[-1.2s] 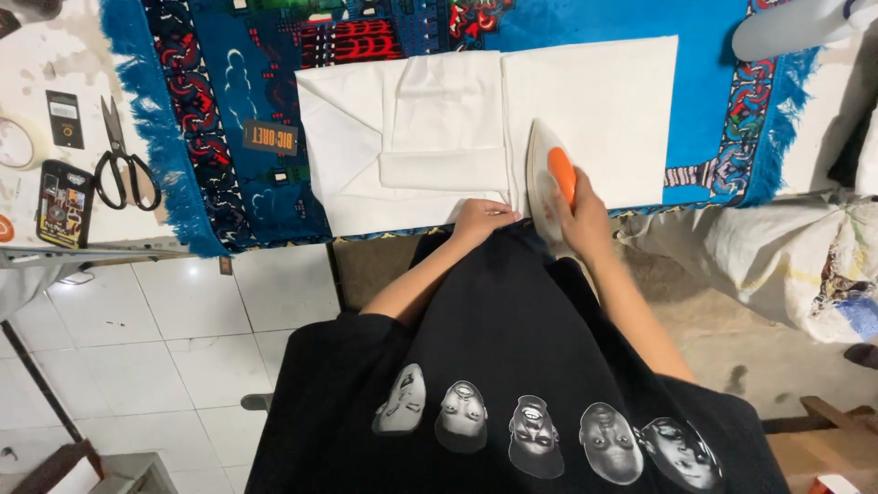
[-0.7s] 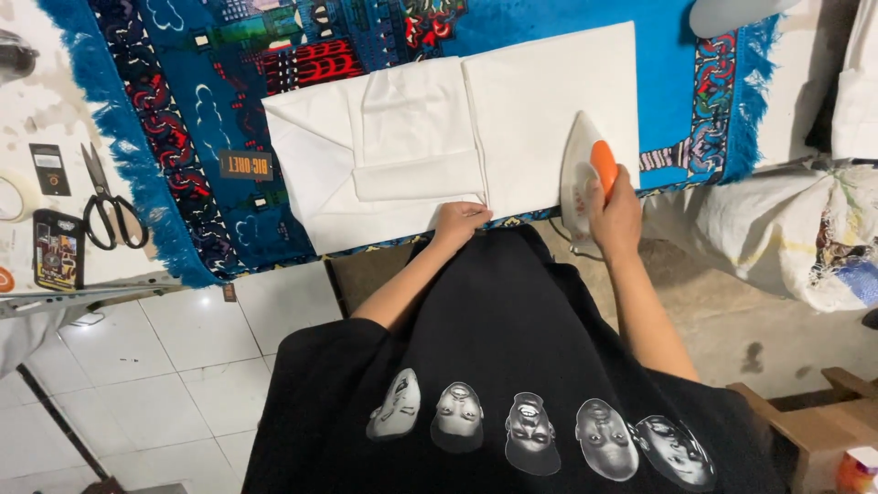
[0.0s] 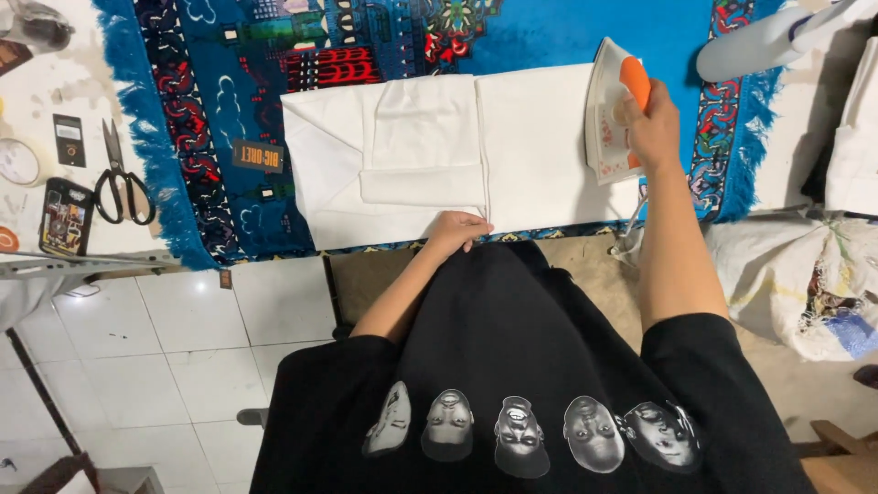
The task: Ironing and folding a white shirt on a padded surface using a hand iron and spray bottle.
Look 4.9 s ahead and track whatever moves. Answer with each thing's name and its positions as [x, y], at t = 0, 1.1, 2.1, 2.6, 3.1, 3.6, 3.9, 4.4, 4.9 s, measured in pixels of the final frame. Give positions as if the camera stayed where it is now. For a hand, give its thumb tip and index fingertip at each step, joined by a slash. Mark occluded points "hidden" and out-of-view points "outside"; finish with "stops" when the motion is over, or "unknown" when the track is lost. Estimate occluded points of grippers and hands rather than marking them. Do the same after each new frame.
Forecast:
white iron with orange handle: [616, 111] [525, 203] [555, 122] [532, 198] [636, 197] [621, 104] [525, 129] [527, 223] [622, 189]
left hand: [494, 226]/[489, 229] [496, 224]/[485, 221] [490, 216]/[481, 219] [490, 206]/[485, 223] [493, 214]/[482, 224] [493, 211]/[474, 240] [486, 206]/[485, 225] [481, 199]/[488, 225] [495, 210]/[486, 225]
right hand: [625, 95]/[632, 85] [527, 212]/[548, 193] [560, 120]/[575, 102] [539, 211]/[553, 201] [641, 208]/[660, 200] [624, 95]/[637, 89] [526, 125]/[537, 116] [534, 242]/[547, 230] [626, 201]/[642, 194]

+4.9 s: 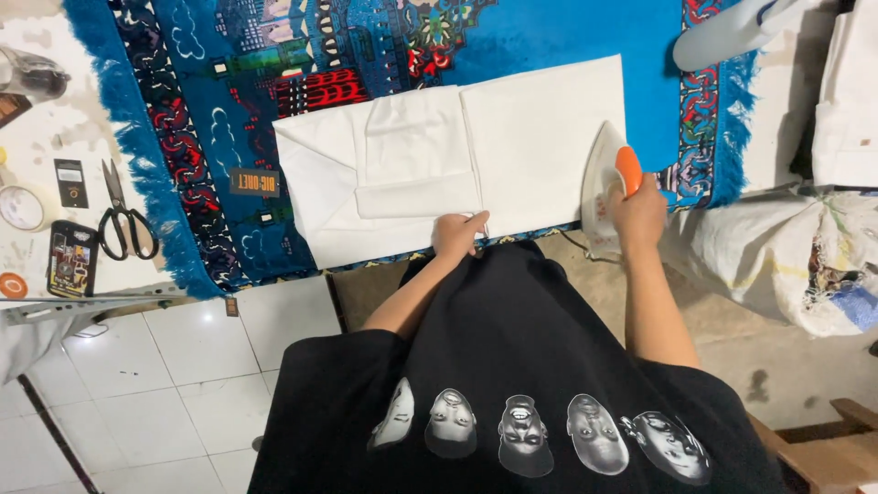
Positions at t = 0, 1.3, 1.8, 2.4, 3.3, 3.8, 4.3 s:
white iron with orange handle: [612, 182] [526, 217] [647, 208] [803, 132] [779, 138] stops
folded white shirt: [457, 161] [457, 161] [457, 161] [457, 161] [457, 161] [466, 162] [557, 163]
left hand: [490, 215]/[482, 230] [490, 213]/[482, 228] [489, 213]/[481, 229] [493, 223]/[485, 232] [503, 217]/[500, 185] [502, 209]/[495, 175] [572, 206]/[562, 175]
right hand: [617, 194]/[631, 186] [535, 233]/[546, 222] [657, 223]/[670, 214] [787, 152]/[833, 138] [652, 187]/[666, 183] [613, 136]/[616, 135] [703, 150]/[716, 144]

